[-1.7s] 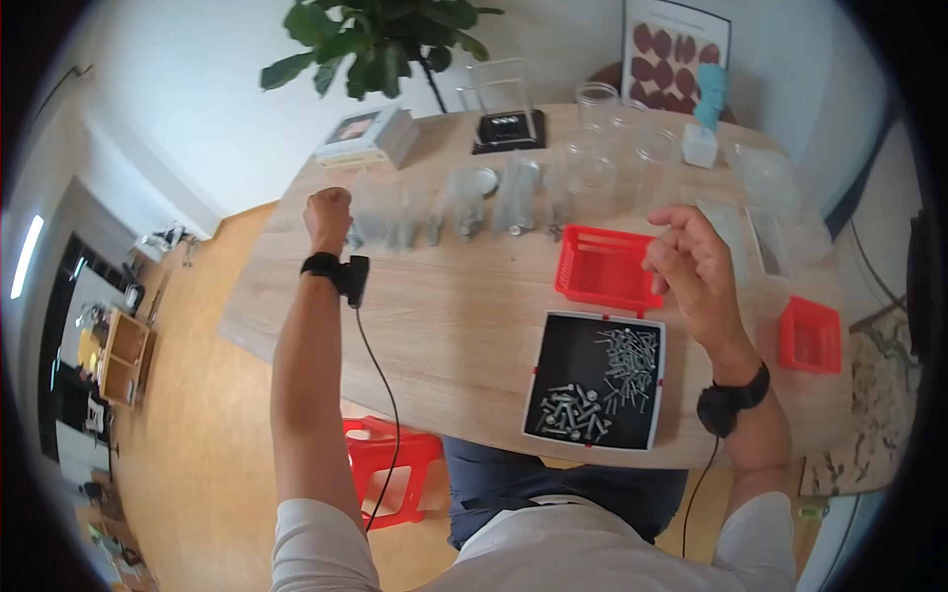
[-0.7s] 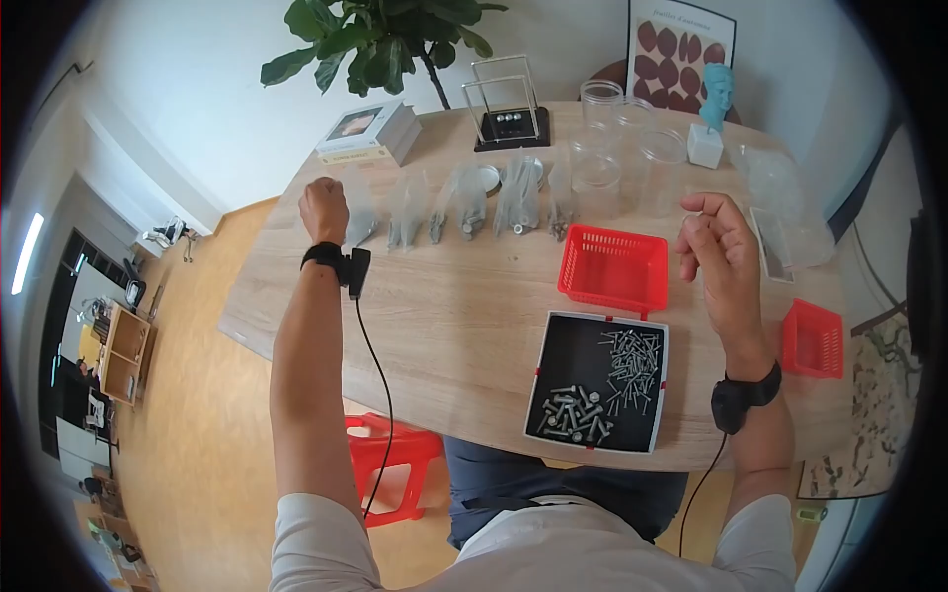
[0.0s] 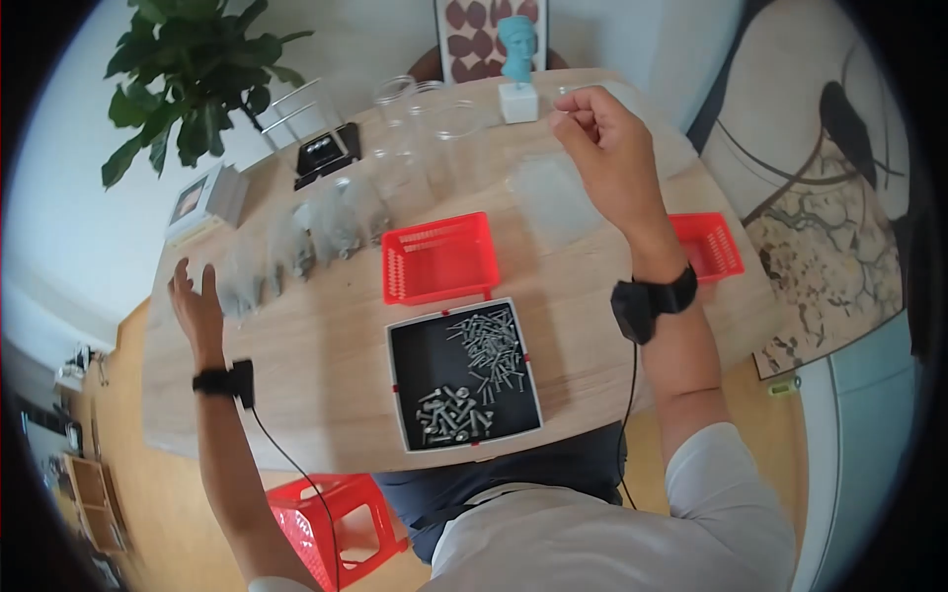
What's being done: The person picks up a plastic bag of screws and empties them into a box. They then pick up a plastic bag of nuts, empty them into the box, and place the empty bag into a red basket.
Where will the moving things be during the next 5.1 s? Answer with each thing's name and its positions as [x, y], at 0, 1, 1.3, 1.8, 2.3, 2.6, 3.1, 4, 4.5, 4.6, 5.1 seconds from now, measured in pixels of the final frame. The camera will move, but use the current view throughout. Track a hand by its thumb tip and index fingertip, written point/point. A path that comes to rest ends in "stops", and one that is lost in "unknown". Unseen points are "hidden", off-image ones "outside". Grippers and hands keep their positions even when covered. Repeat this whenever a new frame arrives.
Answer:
clear zip bag: [555, 197] [502, 175] [425, 226] [416, 289] [422, 279] [417, 269] [410, 283] [415, 283] [411, 276] stops
left hand: [205, 267]/[183, 258] [402, 338]/[402, 315] [392, 339]/[383, 311] [375, 273]/[384, 273] [411, 267]/[385, 224] [395, 276]/[379, 243] [392, 290]/[395, 267] [399, 291]/[401, 270] [389, 292]/[397, 278] [376, 282]/[379, 268] [386, 276]/[378, 261]
right hand: [553, 119]/[559, 113] [529, 173]/[542, 169] [444, 227]/[458, 217] [432, 278]/[441, 243] [433, 286]/[443, 284] [435, 271]/[453, 282] [425, 283]/[433, 273] [424, 276]/[434, 278] [432, 253]/[429, 266] [433, 257]/[437, 270] [418, 276]/[420, 259]

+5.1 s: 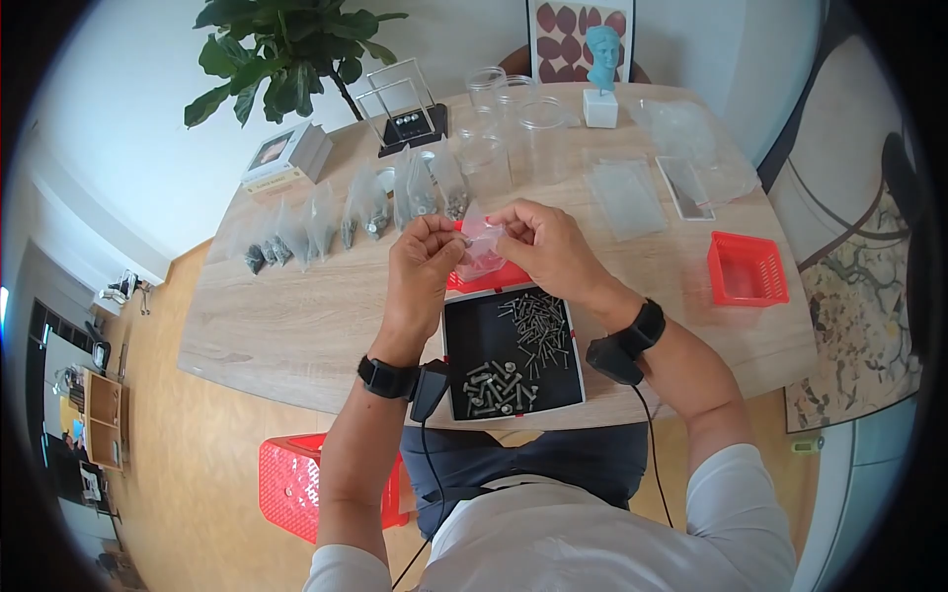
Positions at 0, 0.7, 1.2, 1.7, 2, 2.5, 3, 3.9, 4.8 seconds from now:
clear zip bag: [478, 243] [477, 245] [490, 246] [481, 258] [494, 266] [492, 266] [485, 272] stops
left hand: [462, 239]/[457, 224] [449, 242]/[440, 235] [469, 259]/[476, 252] [461, 267]/[471, 238] [474, 274]/[482, 248] [444, 293]/[452, 265] [484, 380]/[493, 359] [488, 367]/[493, 357] [499, 372]/[493, 369]
right hand: [491, 244]/[495, 230] [496, 253]/[501, 239] [505, 232]/[503, 227] [503, 246]/[497, 239] [515, 259]/[509, 254] [527, 242]/[541, 245] [522, 287]/[531, 281] [531, 397]/[540, 387] [548, 363]/[550, 353]

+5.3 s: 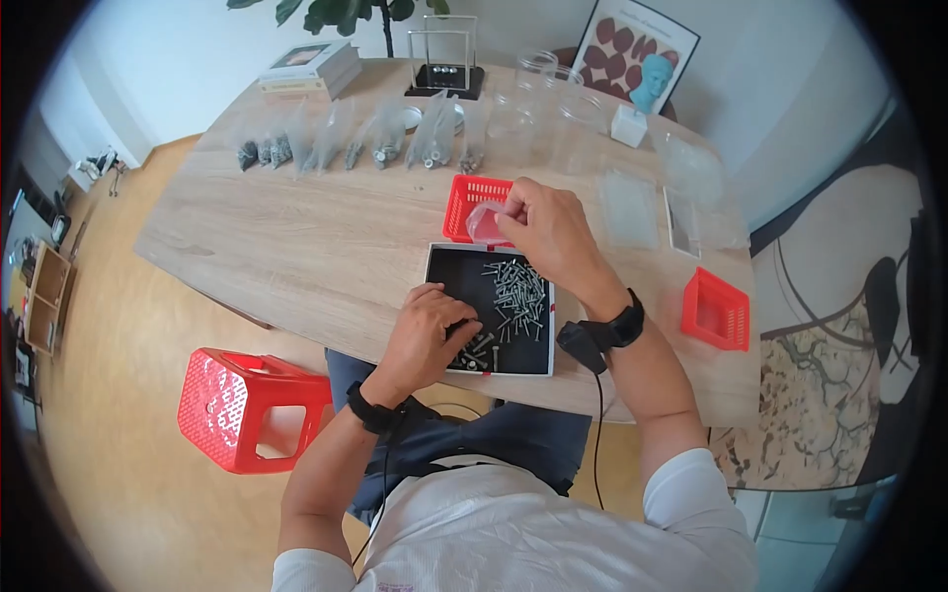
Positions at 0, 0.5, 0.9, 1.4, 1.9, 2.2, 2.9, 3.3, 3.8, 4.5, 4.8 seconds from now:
large steel bolt: hidden hidden hidden hidden hidden [492, 344] [488, 221] hidden hidden hidden hidden
left hand: [476, 327]/[471, 321] [471, 323]/[473, 315] [474, 220]/[478, 203] [449, 321]/[459, 306] [449, 330]/[461, 322] [450, 333]/[459, 326] [453, 330]/[460, 324] [455, 284]/[459, 275] [458, 256]/[465, 239] [451, 326]/[464, 317] [452, 324]/[466, 316]
right hand: [500, 225]/[517, 216] [508, 221]/[520, 220] [503, 220]/[511, 227] [512, 315]/[519, 303] [496, 353]/[499, 337] [495, 352]/[502, 337] [497, 231]/[509, 214] [509, 272]/[508, 240] [508, 274]/[509, 239] [499, 364]/[504, 352] [499, 361]/[505, 351]

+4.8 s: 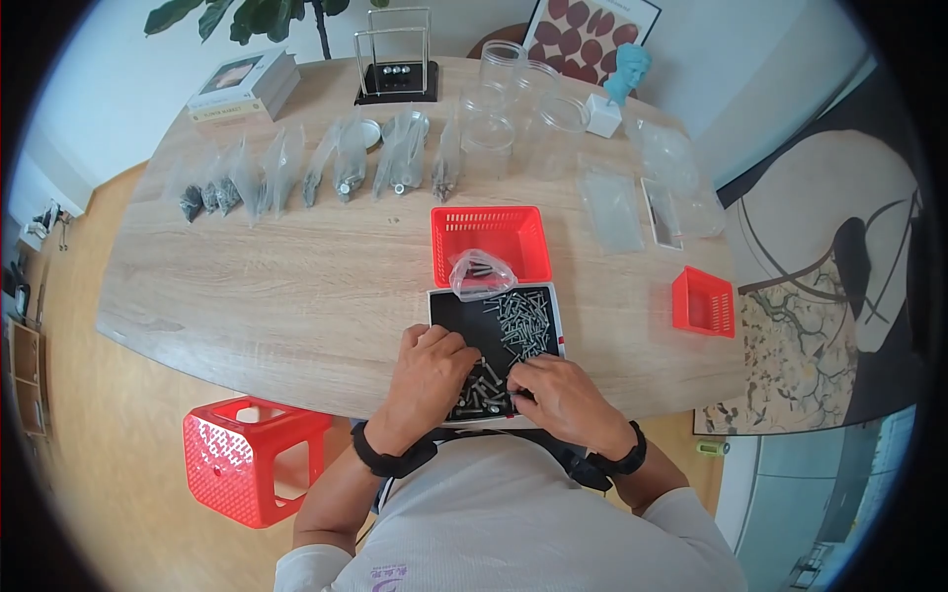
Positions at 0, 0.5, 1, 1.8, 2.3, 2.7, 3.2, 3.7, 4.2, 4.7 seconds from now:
large steel bolt: [512, 392] [527, 301] hidden hidden hidden hidden hidden hidden hidden hidden
large steel bolt: hidden hidden hidden [498, 374] [473, 279] hidden hidden hidden hidden hidden
left hand: [464, 370]/[475, 359] [469, 366]/[472, 358] [469, 367]/[467, 363] [459, 349]/[460, 340] [466, 392]/[480, 377] [462, 393]/[477, 382] [456, 386]/[473, 380] [471, 400]/[483, 381] [474, 399]/[485, 390] [459, 289]/[460, 272]
right hand: [518, 399]/[523, 389] [506, 291]/[510, 280] [495, 385]/[511, 376] [504, 379]/[516, 374] [475, 286]/[484, 276] [502, 397]/[507, 377] [503, 401]/[511, 391] [513, 332]/[518, 324] [497, 350]/[502, 336] [501, 398]/[507, 387]

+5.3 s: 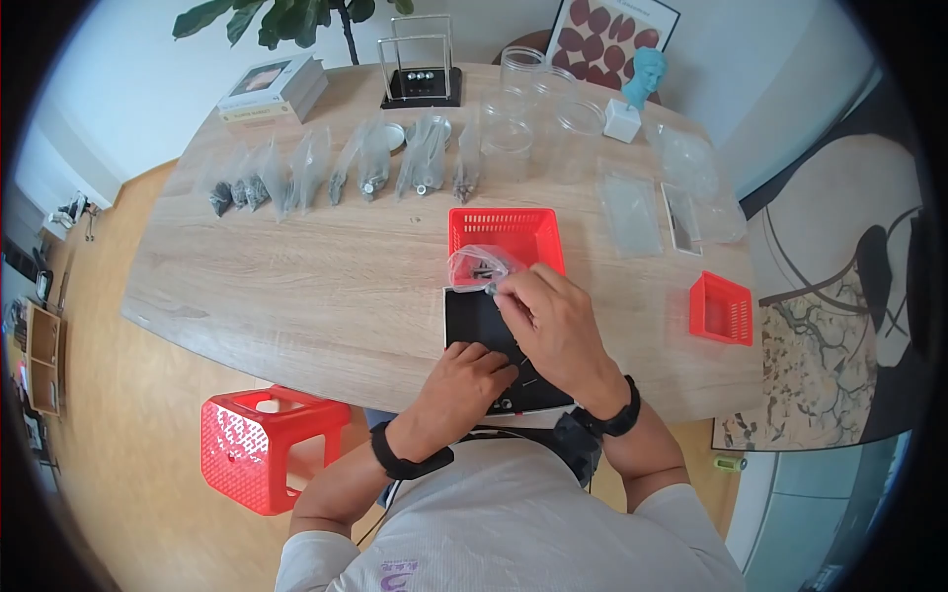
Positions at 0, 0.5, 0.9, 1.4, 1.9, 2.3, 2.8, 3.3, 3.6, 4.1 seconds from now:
large steel bolt: hidden hidden hidden hidden [507, 403] [507, 403] [507, 403] [507, 403] [514, 391] [506, 274]
left hand: [495, 387]/[512, 374] [491, 386]/[504, 374] [464, 292]/[459, 280] [462, 275]/[462, 264] [467, 285]/[480, 262] [467, 354]/[488, 334] [480, 387]/[487, 383] [477, 288]/[475, 276] [470, 306]/[468, 291] [473, 402]/[473, 391]
right hand: [504, 299]/[510, 293] [508, 341]/[514, 326] [495, 397]/[502, 376] [499, 389]/[501, 377] [518, 323]/[523, 313] [517, 299]/[523, 288] [522, 403]/[524, 394] [517, 400]/[523, 390] [516, 398]/[523, 387] [498, 276]/[514, 265]

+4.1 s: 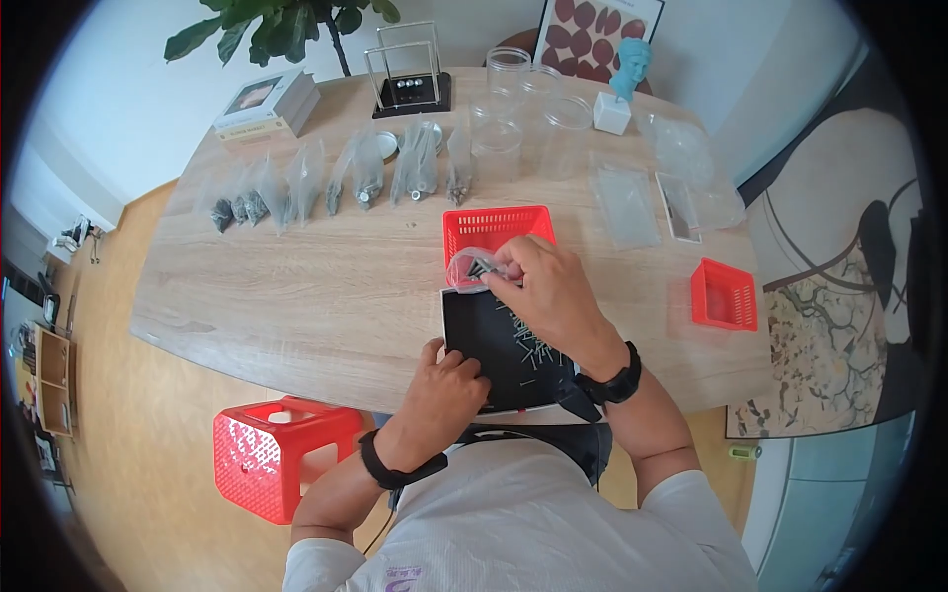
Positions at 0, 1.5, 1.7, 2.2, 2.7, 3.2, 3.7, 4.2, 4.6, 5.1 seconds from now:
clear zip bag: [472, 269] [472, 269] [472, 269] [472, 269] [472, 269] [472, 269] [471, 269] [480, 268] [482, 253] [503, 243]
large steel bolt: hidden [498, 347] [488, 281] hidden hidden hidden hidden hidden hidden hidden
large steel bolt: [484, 403] [484, 403] [484, 403] [484, 403] [492, 383] hidden hidden hidden hidden hidden
left hand: [476, 402]/[476, 390] [467, 393]/[475, 381] [466, 392]/[470, 392] [471, 358]/[473, 354] [444, 309]/[442, 301] [461, 389]/[464, 394] [464, 386]/[476, 384] [464, 268]/[457, 252] [457, 235]/[456, 231] [484, 197]/[483, 205]
right hand: [492, 275]/[507, 262] [507, 358]/[519, 347] [492, 288]/[504, 273] [500, 392]/[512, 379] [503, 392]/[512, 379] [476, 272]/[493, 263] [502, 263]/[508, 264] [500, 261]/[509, 263] [504, 235]/[512, 238] [534, 218]/[536, 225]

